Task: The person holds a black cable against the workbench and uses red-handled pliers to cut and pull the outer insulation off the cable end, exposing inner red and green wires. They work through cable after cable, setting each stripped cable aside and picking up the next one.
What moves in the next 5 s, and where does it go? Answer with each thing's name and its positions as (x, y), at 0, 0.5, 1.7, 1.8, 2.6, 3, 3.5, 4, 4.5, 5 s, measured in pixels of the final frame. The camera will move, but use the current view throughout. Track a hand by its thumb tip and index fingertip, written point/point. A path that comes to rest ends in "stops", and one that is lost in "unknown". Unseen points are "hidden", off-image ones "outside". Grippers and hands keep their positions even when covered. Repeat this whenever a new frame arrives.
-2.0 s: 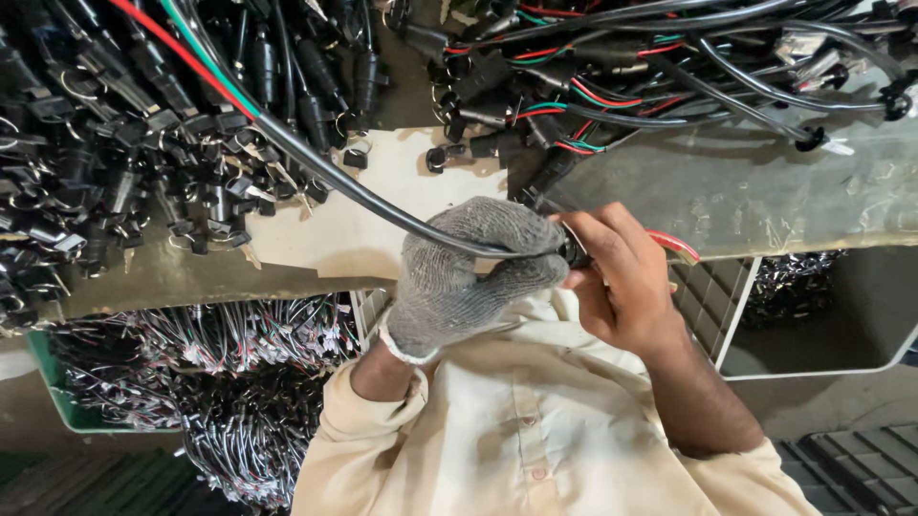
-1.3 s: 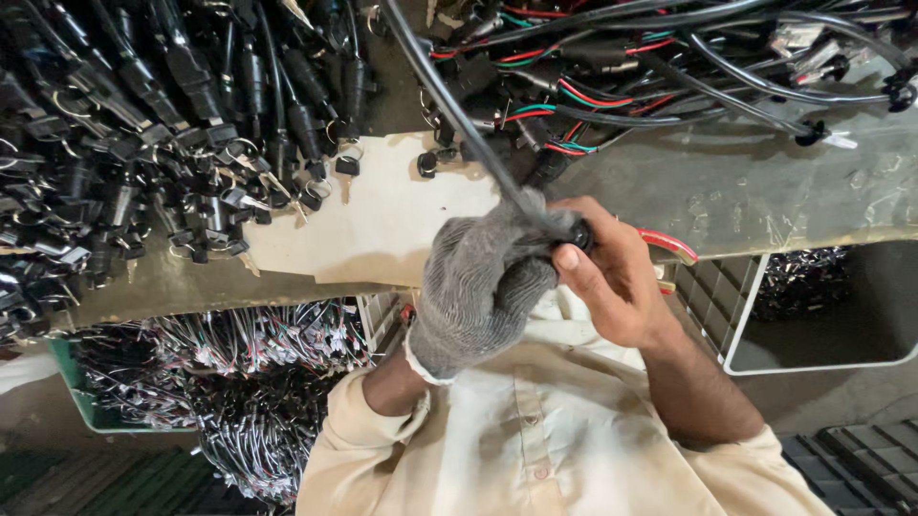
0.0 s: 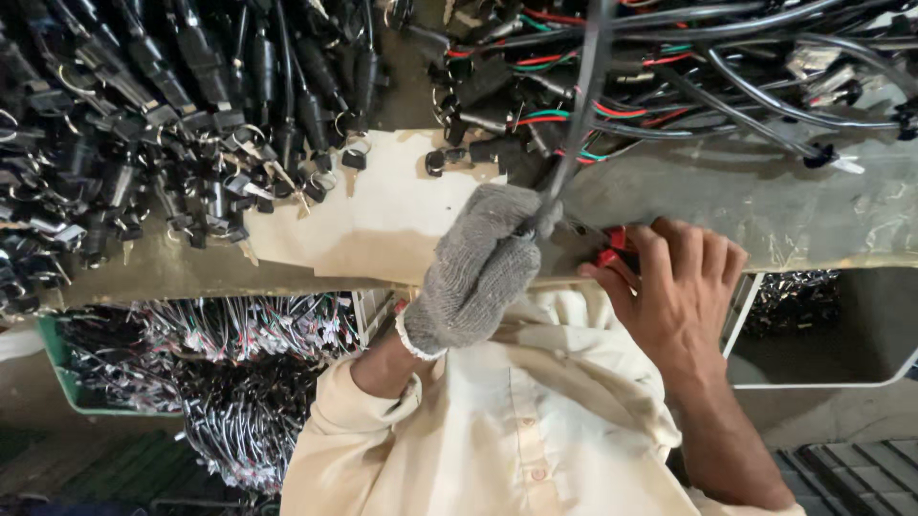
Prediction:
red-handled pliers: (615, 247) (652, 251) (612, 264) (607, 270) (602, 245) (596, 209) (594, 211) (596, 211) (605, 211) (611, 206)
black cable with key switch: (577, 129) (738, 245) (673, 179) (674, 176) (674, 179) hidden hidden hidden hidden hidden
left hand: (526, 245)/(536, 212) (571, 316)/(580, 242) (533, 269)/(554, 228) (536, 276)/(551, 234) (519, 261)/(523, 195) (530, 187)/(488, 113) (645, 466)/(656, 379) (521, 342)/(496, 284) (393, 221)/(358, 191) (448, 361)/(394, 304)
right hand: (584, 270)/(639, 224) (614, 256)/(621, 216) (581, 266)/(603, 240) (572, 282)/(594, 245) (572, 241)/(597, 214) (567, 200)/(608, 167) (550, 225)/(613, 179) (549, 226)/(609, 182) (590, 201)/(669, 154) (706, 5)/outside

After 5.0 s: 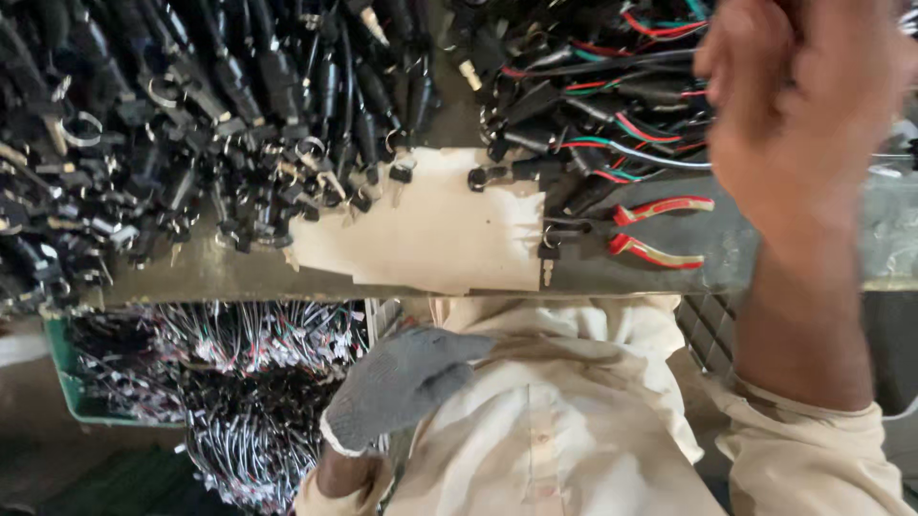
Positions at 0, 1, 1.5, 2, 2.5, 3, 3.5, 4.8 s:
black cable with key switch: hidden (690, 99) (643, 170) (615, 315) (648, 337) (726, 401) (447, 235) (437, 130)
left hand: (482, 369)/(436, 311) (526, 170)/(506, 91) (586, 278)/(590, 260) (516, 284)/(573, 217) (656, 423)/(647, 359) (667, 408)/(675, 378) (551, 247)/(541, 210) (451, 167)/(503, 167)
right hand: (726, 51)/(738, 28) (805, 86)/(783, 100) (711, 223)/(663, 204) (574, 440)/(582, 410) (788, 451)/(669, 343) outside (597, 284)/(581, 247) (618, 259)/(612, 195)

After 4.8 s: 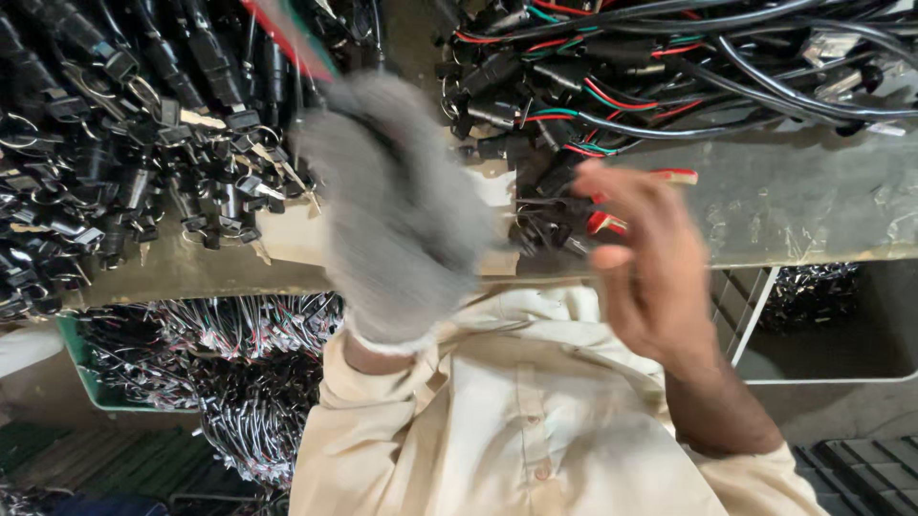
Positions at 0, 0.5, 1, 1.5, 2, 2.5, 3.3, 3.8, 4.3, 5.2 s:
red-handled pliers: (605, 215) (605, 215) (605, 215) (605, 215) (605, 215) (605, 215) (605, 215) (642, 257) (623, 261) (604, 276)
black cable with key switch: (366, 115) (685, 264) (419, 129) (424, 233) (455, 168) (439, 186) (525, 108) (664, 153) (696, 184) (668, 161)
left hand: (386, 156)/(448, 152) (665, 318)/(680, 285) (514, 222)/(514, 193) (547, 265)/(532, 240) (550, 257)/(521, 206) (568, 285)/(583, 248) (537, 234)/(549, 198) (584, 307)/(590, 239) (574, 336)/(572, 234) (533, 276)/(554, 223)
right hand: (588, 245)/(583, 173) (877, 159)/(768, 155) (534, 270)/(567, 174) (569, 257)/(572, 209) (566, 261)/(559, 219) (562, 278)/(532, 249) (563, 264)/(628, 188) (608, 257)/(610, 218) (567, 259)/(614, 234) (570, 282)/(597, 248)

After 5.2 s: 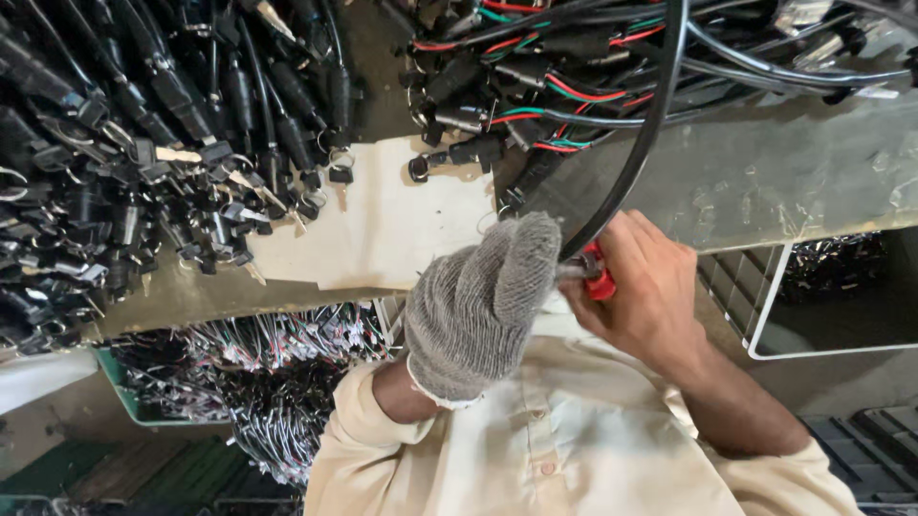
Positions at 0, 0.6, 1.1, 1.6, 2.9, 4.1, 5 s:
red-handled pliers: (592, 269) (602, 291) (587, 255) (601, 201) stops
black cable with key switch: (645, 143) (707, 269) (639, 238) hidden hidden hidden hidden
black cable with key switch: hidden hidden hidden hidden (632, 157) (728, 370) (442, 211)
left hand: (522, 274)/(531, 221) (541, 347)/(555, 257) (539, 323)/(540, 255) (469, 135)/(429, 58) (554, 285)/(559, 255) (677, 405)/(687, 365) (542, 277)/(549, 240)
right hand: (566, 276)/(588, 239) (530, 262)/(573, 252) (583, 247)/(586, 216) outside (669, 177)/(613, 157) outside/(914, 389) (576, 244)/(556, 205)

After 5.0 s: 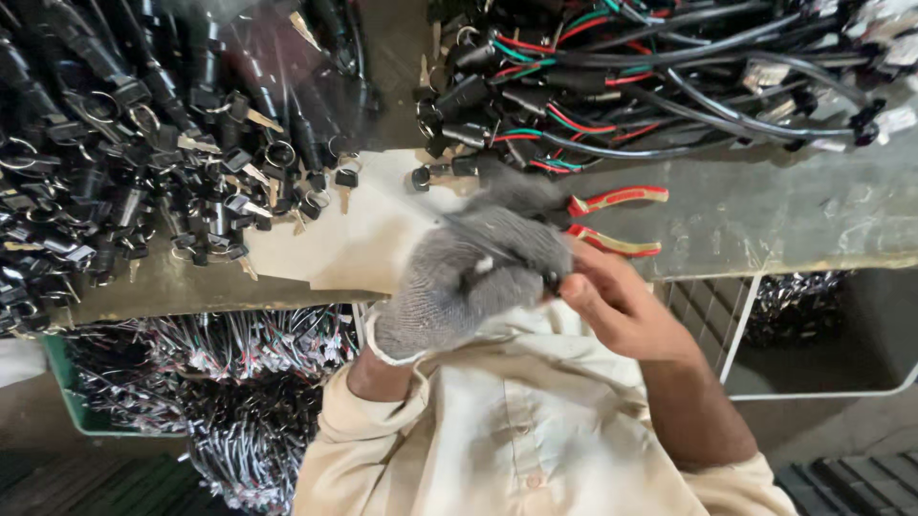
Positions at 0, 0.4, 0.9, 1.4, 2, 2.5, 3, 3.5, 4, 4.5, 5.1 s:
red-handled pliers: (588, 219) (588, 219) (588, 219) (588, 219) (588, 219) (583, 224) (605, 264) (583, 269) (574, 274) (563, 291) (579, 281)
black cable with key switch: (445, 219) (407, 269) (391, 259) (409, 195) (457, 300) (459, 131) (632, 172) (632, 179) (621, 168) (631, 175) (662, 218)
left hand: (534, 284)/(542, 252) (529, 285)/(532, 251) (549, 294)/(541, 265) (553, 283)/(538, 244) (544, 313)/(554, 286) (505, 245)/(509, 211) (531, 304)/(544, 250) (519, 325)/(523, 240) (528, 311)/(510, 240) (509, 301)/(514, 243) (530, 322)/(550, 241)
right hand: (564, 261)/(548, 225) (552, 280)/(566, 227) (555, 285)/(567, 241) (559, 270)/(541, 265) (552, 320)/(502, 285) (554, 270)/(599, 205) (569, 271)/(581, 241) (544, 273)/(572, 247) (539, 265)/(572, 254) (540, 302)/(555, 261) (526, 282)/(564, 257)

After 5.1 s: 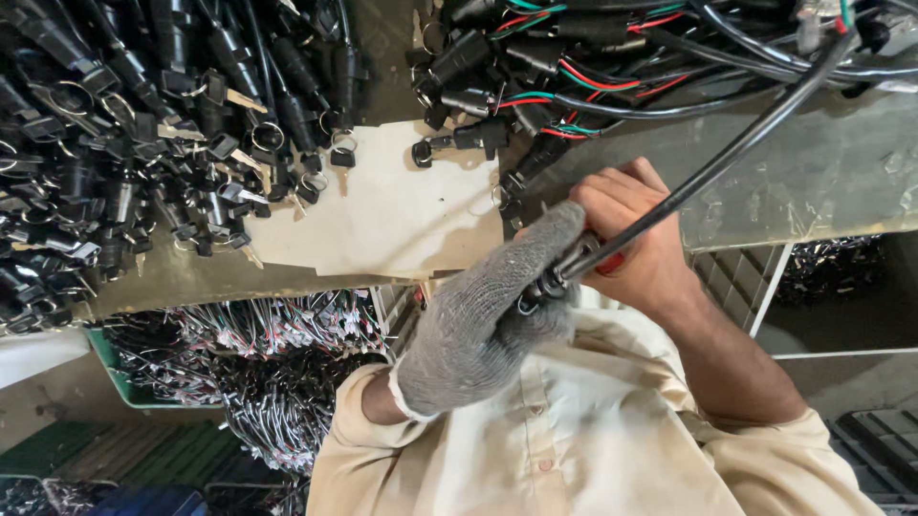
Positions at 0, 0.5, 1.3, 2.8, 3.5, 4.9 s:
red-handled pliers: (600, 254) (614, 188) stops
black cable with key switch: (696, 182) (209, 120) hidden hidden hidden hidden
black cable with key switch: hidden hidden (677, 142) (488, 243) (742, 324) (389, 180)
left hand: (546, 302)/(566, 214) (273, 133)/(153, 58) (602, 296)/(590, 242) (474, 266)/(512, 229) (625, 347)/(637, 335) (558, 244)/(512, 169)
right hand: (542, 255)/(582, 227) (601, 167)/(647, 89) (730, 123)/(748, 88) (530, 287)/(544, 275) outside (570, 246)/(547, 232)

